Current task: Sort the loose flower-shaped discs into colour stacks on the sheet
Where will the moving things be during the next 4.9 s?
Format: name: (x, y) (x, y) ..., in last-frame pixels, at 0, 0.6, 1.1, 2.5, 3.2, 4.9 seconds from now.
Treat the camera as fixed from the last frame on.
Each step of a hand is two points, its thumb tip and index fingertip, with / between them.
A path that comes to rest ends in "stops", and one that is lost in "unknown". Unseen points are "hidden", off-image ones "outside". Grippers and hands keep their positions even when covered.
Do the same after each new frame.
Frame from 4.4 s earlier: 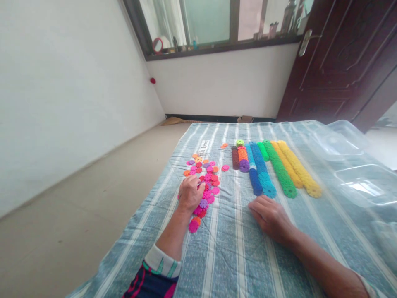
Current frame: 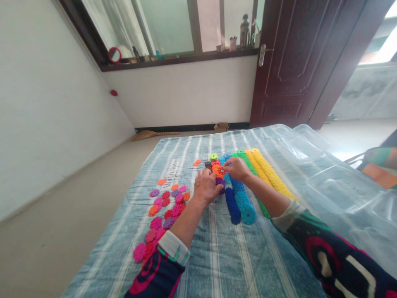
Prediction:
right hand: (224, 168)/(222, 170) (224, 169)/(222, 171) (223, 169)/(221, 172) (222, 177)/(223, 181) (223, 179)/(224, 184) (195, 254)/(197, 261)

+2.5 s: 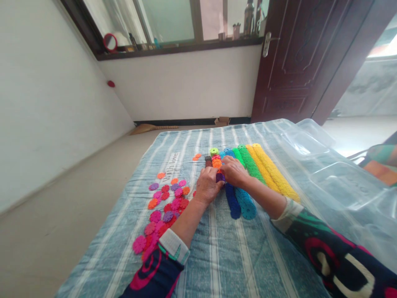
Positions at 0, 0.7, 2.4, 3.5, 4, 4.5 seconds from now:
orange flower disc: (197, 157) (197, 157) hidden (200, 168) stops
right hand: (222, 172)/(222, 175) (223, 174)/(224, 178) (194, 246)/(196, 253) stops

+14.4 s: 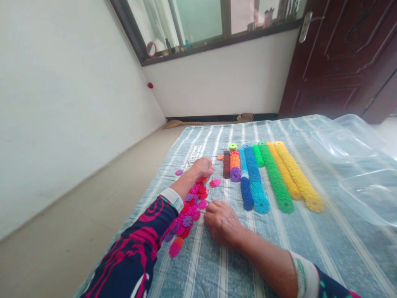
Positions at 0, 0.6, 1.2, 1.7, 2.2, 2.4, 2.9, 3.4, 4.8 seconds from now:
orange flower disc: (214, 161) (220, 154) (220, 155) (220, 154) (220, 158) (220, 158) (220, 158) (220, 158) hidden
orange flower disc: (205, 180) (205, 180) (205, 180) (205, 180) (205, 180) (205, 180) (205, 179) (206, 179) (221, 159)
left hand: (208, 172)/(209, 171) (220, 157)/(219, 157) (218, 159)/(220, 159) (219, 159)/(222, 159) (209, 162)/(212, 159) (199, 169)/(200, 170) (201, 180)/(201, 181) (203, 184)/(204, 182) (215, 159)/(216, 157)

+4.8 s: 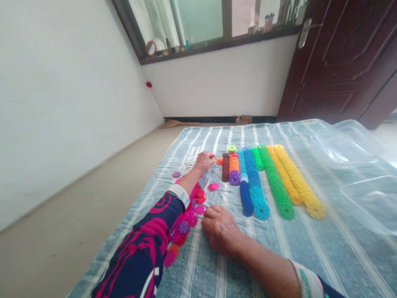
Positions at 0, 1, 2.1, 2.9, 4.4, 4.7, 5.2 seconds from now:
orange flower disc: hidden (194, 172) (220, 161) (220, 161) (220, 161) hidden hidden
orange flower disc: hidden hidden hidden (174, 190) (199, 168) (219, 162) (219, 160)
left hand: (214, 161)/(216, 159) (192, 174)/(191, 173) (214, 161)/(215, 160) (177, 192)/(172, 193) (197, 169)/(201, 168) (215, 163)/(219, 162) (217, 162)/(221, 160)

